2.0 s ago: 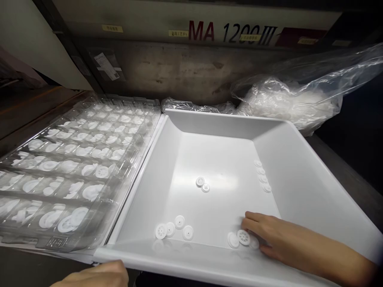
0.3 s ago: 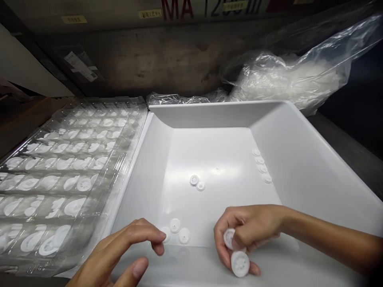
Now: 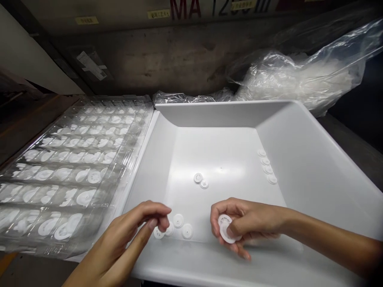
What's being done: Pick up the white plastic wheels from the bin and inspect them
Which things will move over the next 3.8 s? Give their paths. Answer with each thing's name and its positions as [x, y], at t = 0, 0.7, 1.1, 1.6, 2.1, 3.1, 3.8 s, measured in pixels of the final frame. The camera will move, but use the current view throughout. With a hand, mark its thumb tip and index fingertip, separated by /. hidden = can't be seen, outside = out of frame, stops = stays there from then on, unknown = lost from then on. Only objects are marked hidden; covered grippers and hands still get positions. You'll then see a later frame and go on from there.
bunch of white plastic wheels: [227, 229] [209, 221] [218, 225] [239, 220] [221, 233] hidden [268, 236]
white plastic wheel: [159, 232] [184, 250] [215, 271] [198, 227] [209, 208] [245, 227] [255, 236]
left hand: [156, 226]/[165, 214] [165, 227]/[166, 229] [234, 268]/[203, 269] [203, 212]/[200, 195] [213, 207]/[208, 189] [287, 263]/[259, 193] [283, 264]/[280, 198]
right hand: [231, 241]/[220, 234] [228, 237]/[210, 227] [237, 239]/[228, 242] [247, 235]/[222, 212] [246, 234]/[216, 221] [267, 200]/[247, 181] [269, 191]/[252, 174]

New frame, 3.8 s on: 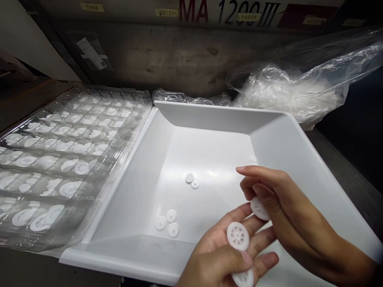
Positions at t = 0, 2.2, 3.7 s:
bunch of white plastic wheels: [251, 239] [217, 222] hidden
white plastic wheel: [238, 236] [211, 213] hidden
left hand: [261, 263]/[265, 201] [210, 211]/[219, 185] unknown
right hand: [256, 194]/[241, 177] [246, 236]/[224, 205] unknown

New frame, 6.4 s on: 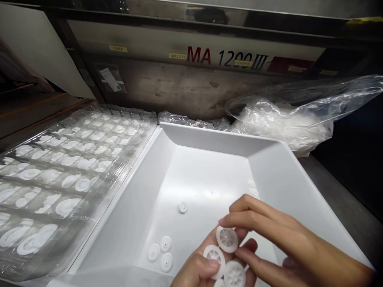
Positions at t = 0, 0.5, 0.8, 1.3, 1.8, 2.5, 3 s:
bunch of white plastic wheels: [229, 258] [226, 258] [224, 258] [221, 257] [222, 258] [224, 270] [231, 283]
white plastic wheel: hidden hidden hidden [208, 249] [212, 251] [214, 256] [221, 269]
right hand: [243, 253]/[223, 239] [249, 246]/[235, 227] [248, 249]/[232, 225] [240, 246]/[229, 234] [231, 242]/[225, 225] [242, 260]/[219, 243] outside/[215, 214]

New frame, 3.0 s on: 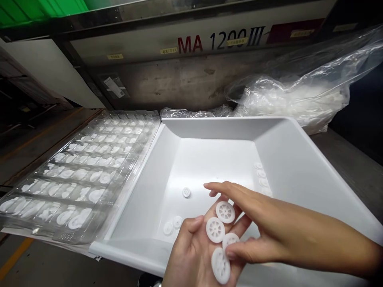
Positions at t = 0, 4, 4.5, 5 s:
bunch of white plastic wheels: [224, 238] hidden [217, 230] [257, 261]
white plastic wheel: [215, 230] hidden [210, 223] hidden
right hand: [234, 254]/[210, 189] outside/[191, 281] unknown

